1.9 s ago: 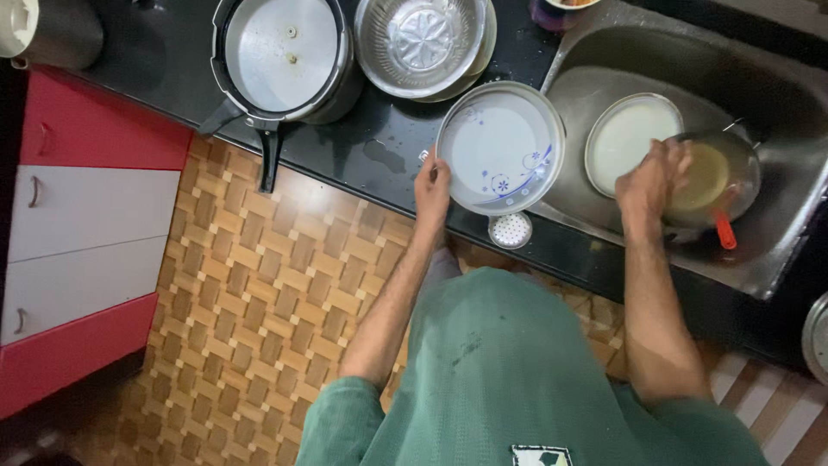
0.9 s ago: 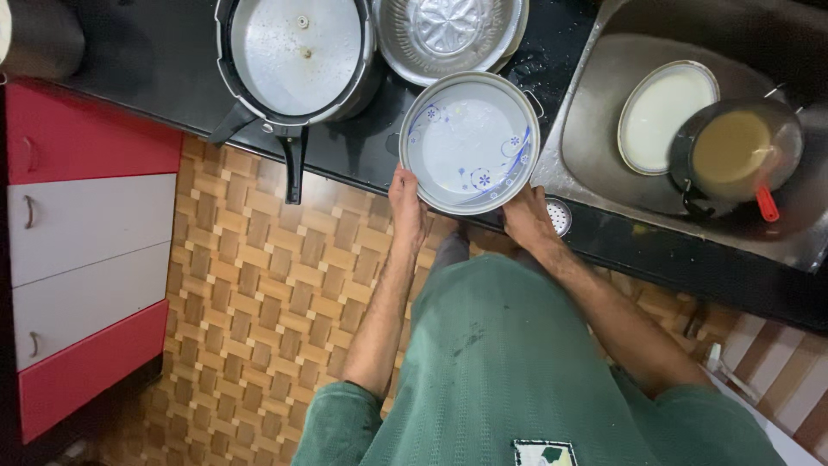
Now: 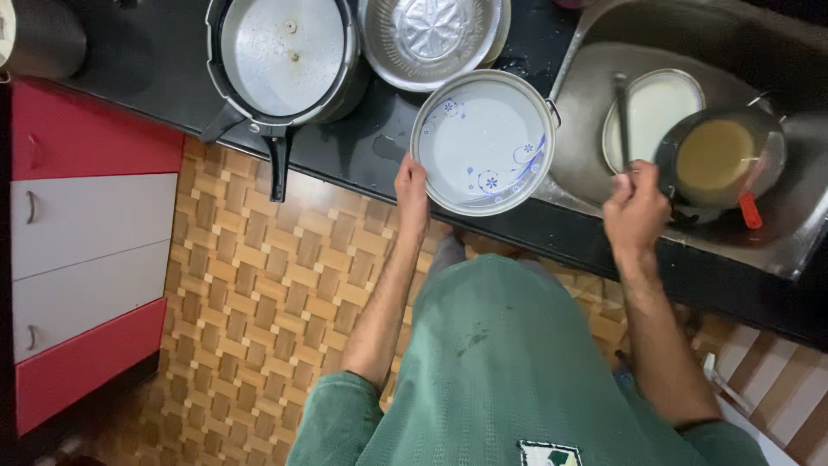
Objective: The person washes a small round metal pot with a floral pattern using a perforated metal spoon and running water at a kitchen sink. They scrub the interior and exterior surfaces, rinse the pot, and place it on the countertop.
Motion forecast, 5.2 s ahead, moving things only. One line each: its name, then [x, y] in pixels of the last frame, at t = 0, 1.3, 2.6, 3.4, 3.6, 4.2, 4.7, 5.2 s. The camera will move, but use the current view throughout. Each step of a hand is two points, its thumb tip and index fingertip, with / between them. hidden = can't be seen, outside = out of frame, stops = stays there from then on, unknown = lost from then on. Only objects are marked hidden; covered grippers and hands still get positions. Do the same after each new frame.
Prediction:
round metal pot with blue floral pattern: [483, 142] [523, 181] [503, 176] [498, 190] [493, 193] [483, 167] [487, 167] [489, 169]
perforated metal spoon: [626, 153] [620, 167] [621, 183] [609, 177] [603, 174] [597, 170] [592, 168] [590, 173]
left hand: [418, 154]/[425, 142] [459, 156]/[466, 154] [440, 153]/[450, 166] [456, 144]/[461, 157] [460, 142]/[463, 147] [437, 172]/[426, 139] [450, 193]/[434, 158] [447, 192]/[435, 156]
right hand: [623, 177]/[629, 164] [585, 177]/[591, 166] [598, 170]/[597, 166] [561, 163]/[564, 161] [557, 165]/[559, 157] [566, 157]/[566, 154] [566, 158]/[568, 153] [564, 163]/[561, 149]

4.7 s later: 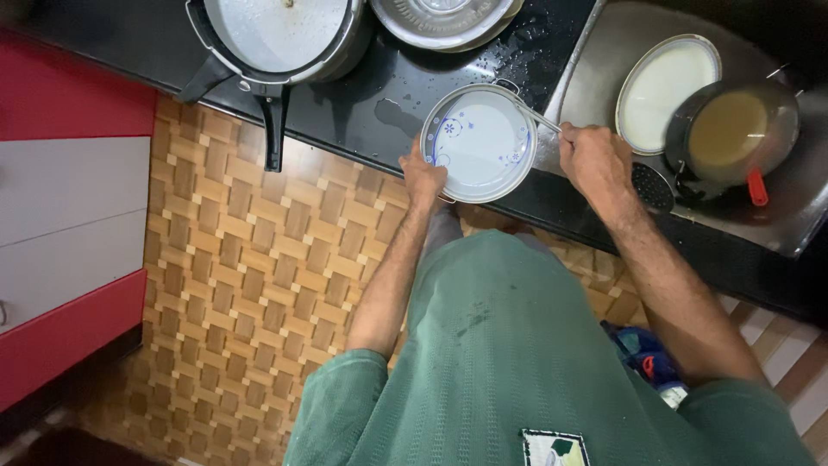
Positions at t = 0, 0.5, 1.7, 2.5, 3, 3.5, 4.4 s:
round metal pot with blue floral pattern: [479, 144] [481, 146] [492, 160] stops
perforated metal spoon: [591, 148] [593, 150] [594, 138] [575, 200] [579, 186] [602, 183] [558, 162]
left hand: [439, 170]/[424, 131] [437, 168]/[425, 130] [491, 152]/[496, 145] [468, 127]/[487, 128] [428, 150]/[438, 148] [453, 184]/[422, 147] [447, 183]/[444, 142]
right hand: [561, 137]/[564, 131] [559, 142]/[557, 128] [598, 138]/[589, 139] [569, 161]/[530, 166] [637, 129]/[536, 174] [564, 139]/[578, 135] [537, 139]/[541, 118]

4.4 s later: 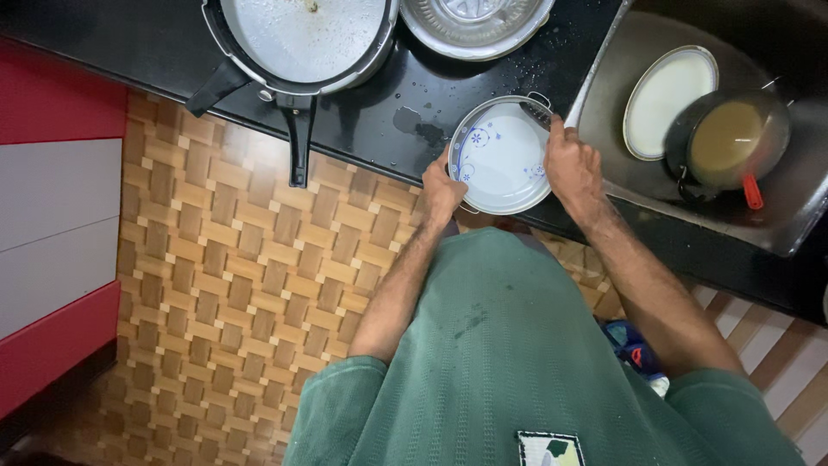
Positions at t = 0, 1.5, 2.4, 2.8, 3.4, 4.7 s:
round metal pot with blue floral pattern: [503, 155] [511, 157] [510, 168] [507, 167] [511, 173] [517, 173]
perforated metal spoon: [573, 160] [569, 173] [575, 180] [558, 148] [554, 137] [548, 135]
left hand: [459, 182]/[455, 140] [462, 182]/[459, 142] [464, 166]/[457, 150] [461, 169]/[457, 149] [463, 167]/[462, 156] [471, 171]/[468, 159]
right hand: [552, 137]/[557, 116] [544, 153]/[540, 121] [550, 150]/[554, 133] [554, 148]/[555, 137] [557, 158]/[560, 147] [549, 144]/[556, 133]

